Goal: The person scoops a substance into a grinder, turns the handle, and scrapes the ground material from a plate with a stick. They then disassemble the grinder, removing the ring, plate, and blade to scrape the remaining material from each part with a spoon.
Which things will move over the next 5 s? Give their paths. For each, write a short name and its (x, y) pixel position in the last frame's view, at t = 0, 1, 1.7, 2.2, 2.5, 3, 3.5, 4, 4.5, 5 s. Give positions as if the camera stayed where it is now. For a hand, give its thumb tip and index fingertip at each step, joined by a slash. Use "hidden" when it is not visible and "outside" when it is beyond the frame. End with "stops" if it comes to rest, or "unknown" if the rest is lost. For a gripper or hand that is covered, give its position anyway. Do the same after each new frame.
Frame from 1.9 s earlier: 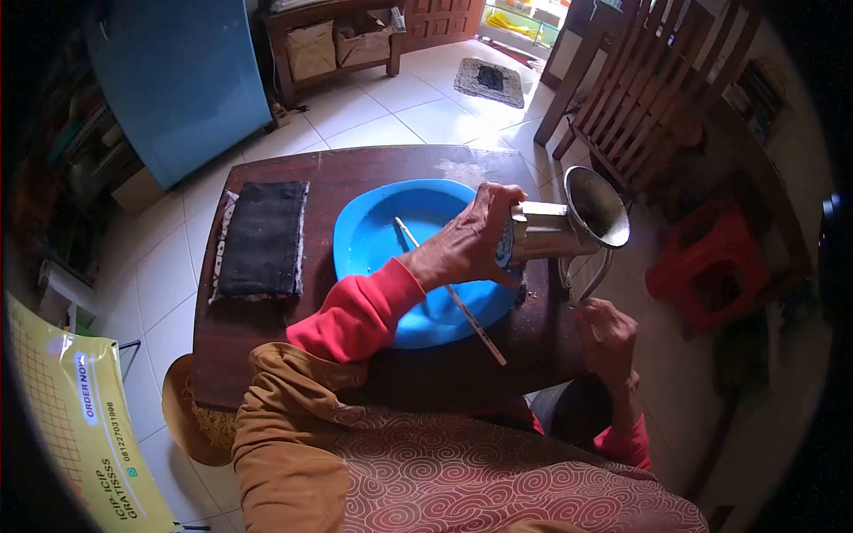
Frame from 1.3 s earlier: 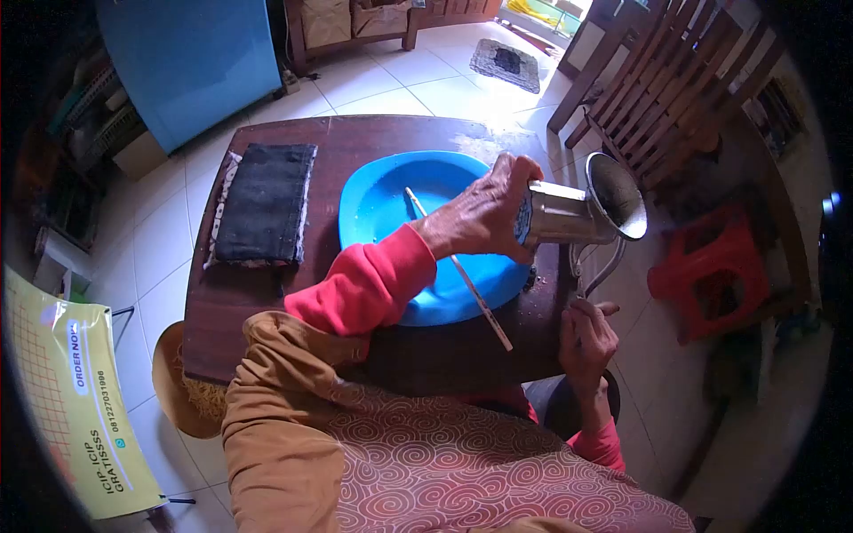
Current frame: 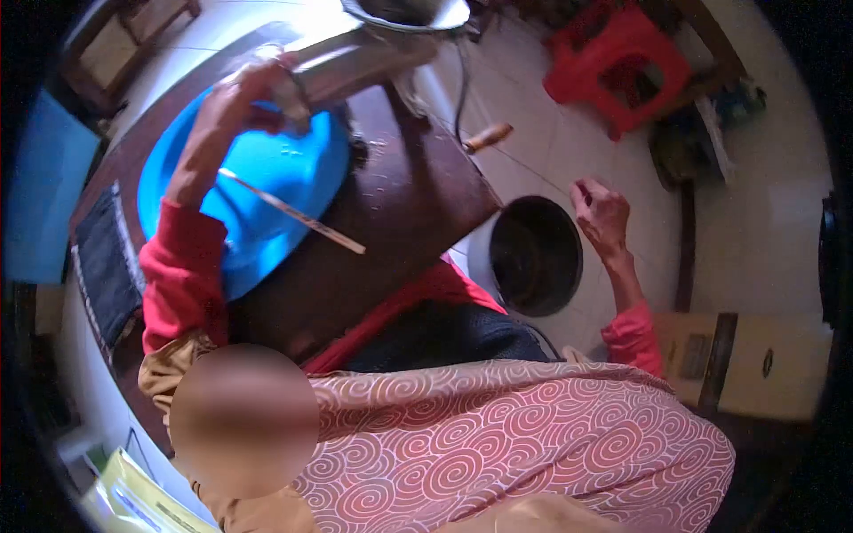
metal grinder locking ring: (289, 96) (278, 71) (285, 81) (285, 87) (284, 85) (283, 85) (290, 90) stops
left hand: (267, 61)/(285, 85) (322, 92)/(272, 60) (307, 64)/(274, 68) (308, 69)/(268, 73) (305, 64)/(271, 72) (298, 71)/(261, 76) (314, 38)/(322, 20) (332, 24)/(331, 25) outside outside
right hand: (572, 193)/(578, 191) (528, 262)/(527, 255) outside outside outside outside outside outside outside outside

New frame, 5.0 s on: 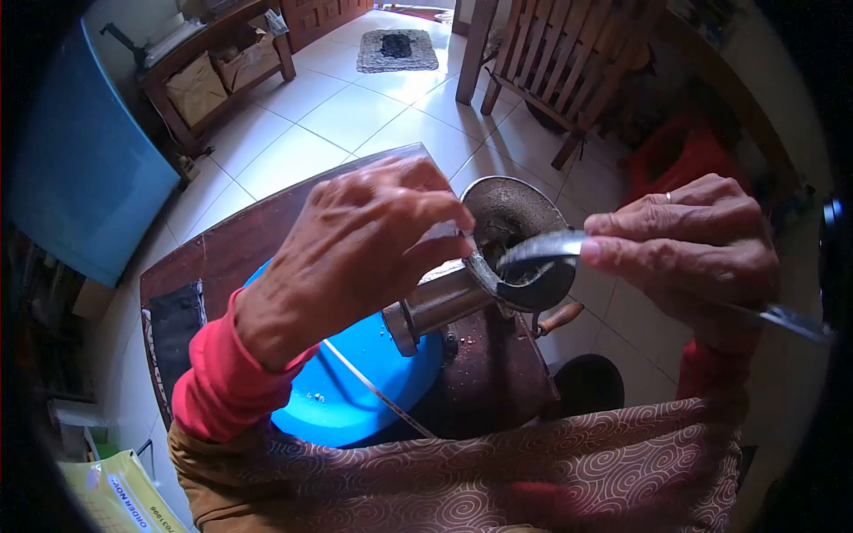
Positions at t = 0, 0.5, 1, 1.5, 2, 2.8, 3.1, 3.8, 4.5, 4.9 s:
metal serving spoon: (593, 249) (605, 256) (595, 226) (627, 194) (573, 306) (544, 352) (533, 364) (538, 392) (540, 394) (548, 391)
left hand: (463, 247)/(458, 227) (344, 360)/(332, 318) (234, 341)/(220, 313) (336, 344)/(321, 311) (371, 358)/(353, 311) (278, 270)/(264, 254) (341, 183)/(334, 184) (378, 164)/(369, 166) (356, 142)/(345, 134) (389, 222)/(374, 203)
right hand: (623, 270)/(612, 259) (580, 236)/(548, 217) (578, 224)/(571, 213) (647, 224)/(640, 214) (602, 207)/(601, 211) (533, 352)/(531, 351) (520, 367)/(519, 366) (536, 387)/(540, 381) (527, 395)/(529, 393) (536, 390)/(535, 393)

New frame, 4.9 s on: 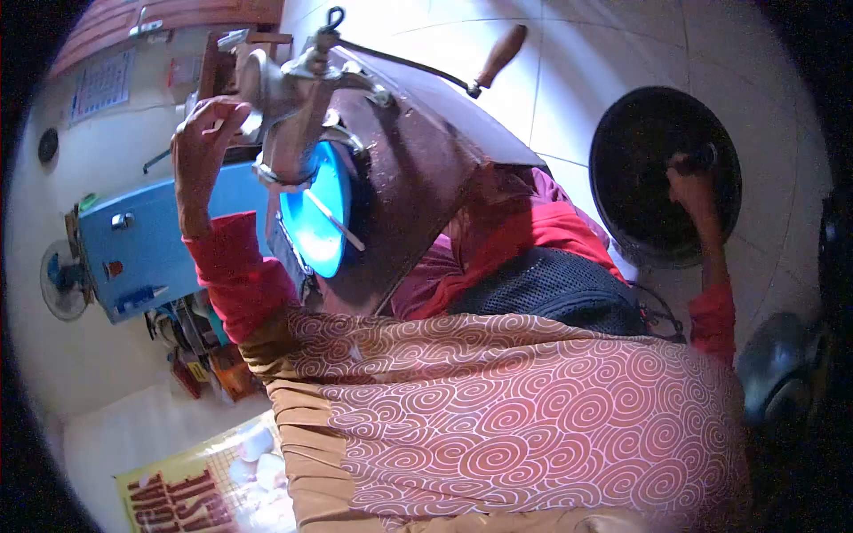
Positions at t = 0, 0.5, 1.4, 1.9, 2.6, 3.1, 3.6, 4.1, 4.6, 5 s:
metal serving spoon: (688, 164) (707, 136) (687, 134) (706, 137) hidden hidden hidden hidden (708, 170) (708, 170)
blue plastic plate: (313, 209) (313, 209) (327, 214) (319, 222) (324, 207) (325, 206) (336, 189) stops
thin wooden stick: (333, 220) (333, 220) (333, 220) (333, 220) (333, 220) (323, 220) (327, 210) (334, 199) stops
left hand: (243, 110)/(238, 107) (313, 194)/(278, 162) (354, 257)/(343, 259) (362, 255)/(354, 255) (352, 254)/(343, 250) (321, 264)/(316, 265) (296, 253)/(275, 247) (318, 186)/(245, 149) (321, 182)/(244, 146) (313, 186)/(245, 147)
right hand: (670, 165)/(674, 170) (692, 138)/(692, 140) (676, 137)/(677, 133) (719, 150)/(727, 130) (353, 283)/(333, 266) (364, 240)/(341, 230) (370, 231)/(341, 221) (380, 226)/(345, 211) (372, 230)/(341, 211) (368, 231)/(338, 210)

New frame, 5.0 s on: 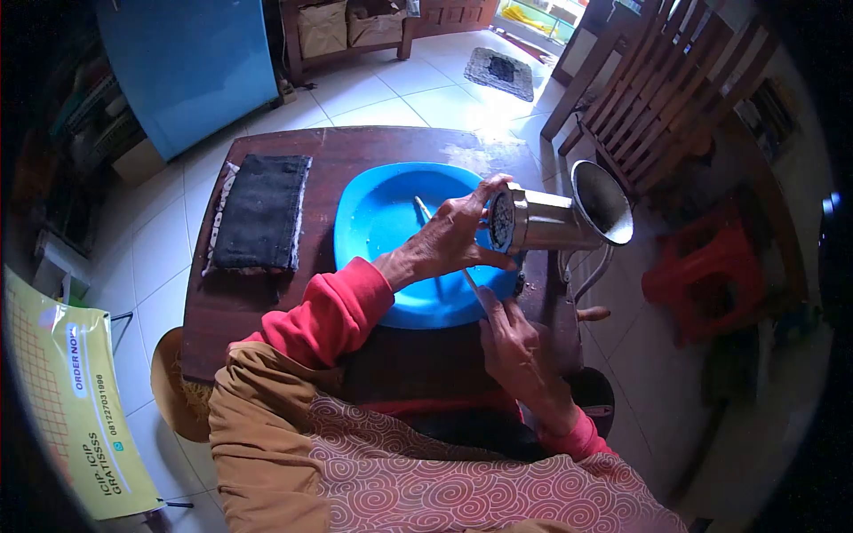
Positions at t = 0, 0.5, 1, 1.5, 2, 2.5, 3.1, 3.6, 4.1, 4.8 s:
grinder crank with wooden grip: (593, 276) (594, 279) (611, 292) (664, 264) (640, 159) (568, 273) (665, 227) (664, 241) (662, 254) (593, 277)
right hand: (486, 327)/(485, 292) (584, 310)/(587, 296) (601, 323)/(613, 340) (710, 252)/(713, 252) (639, 108)/(645, 111) (573, 247)/(576, 241) (708, 194)/(708, 194) (564, 214)/(567, 212) (710, 231)/(713, 242) (568, 308)/(574, 308)

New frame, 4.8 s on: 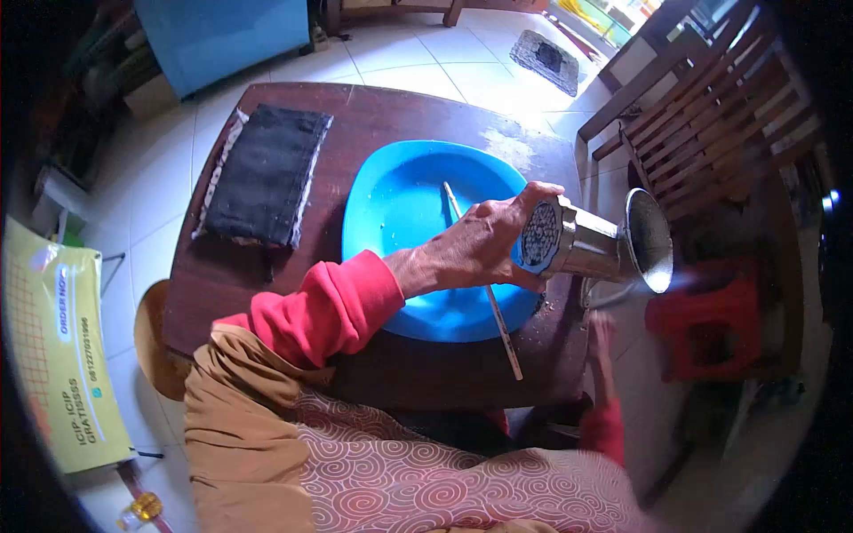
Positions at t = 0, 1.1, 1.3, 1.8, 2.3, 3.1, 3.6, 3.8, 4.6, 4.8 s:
grinder crank with wooden grip: (606, 300) (617, 302) (661, 340) (657, 175) (606, 275) (599, 280) (595, 281) (592, 279) (596, 283) (598, 283)
left hand: (543, 287)/(566, 190) (541, 285)/(554, 198) (540, 282)/(552, 198) (543, 281)/(559, 192) (544, 284)/(560, 197) (547, 286)/(572, 197) (546, 288)/(577, 200) (550, 290)/(579, 201) (532, 242)/(549, 195) (532, 231)/(550, 194)
right hand: (575, 324)/(580, 326) (579, 331)/(589, 336) (656, 372)/(667, 392) (660, 146)/(659, 132) (577, 285)/(576, 279) (577, 303)/(576, 300) (574, 302)/(575, 300) (576, 299)/(577, 302) (583, 304)/(586, 298) (582, 302)/(587, 300)

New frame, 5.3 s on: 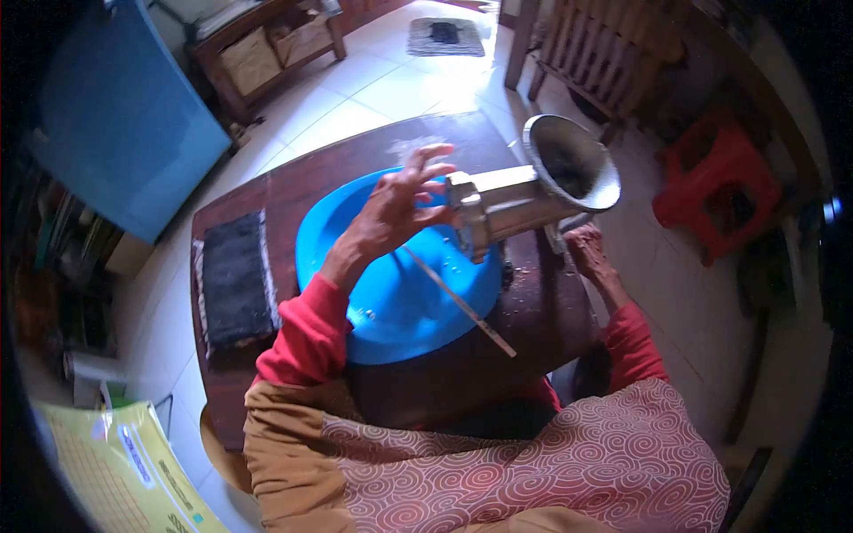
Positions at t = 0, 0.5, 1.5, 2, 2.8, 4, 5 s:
metal grinder locking ring: (468, 217) (468, 218) (452, 222) (453, 223) (450, 224) (457, 221) (464, 220)
left hand: (450, 212)/(453, 150) (464, 221)/(471, 157) (454, 230)/(450, 176) (468, 285)/(455, 188) (476, 284)/(468, 214) (428, 190)/(448, 238) (485, 270)/(448, 182)
right hand: (564, 244)/(567, 247) (604, 221)/(602, 202) (457, 283)/(461, 202) (446, 250)/(434, 182) (436, 251)/(432, 186) (474, 168)/(482, 149) (481, 145)/(492, 144)

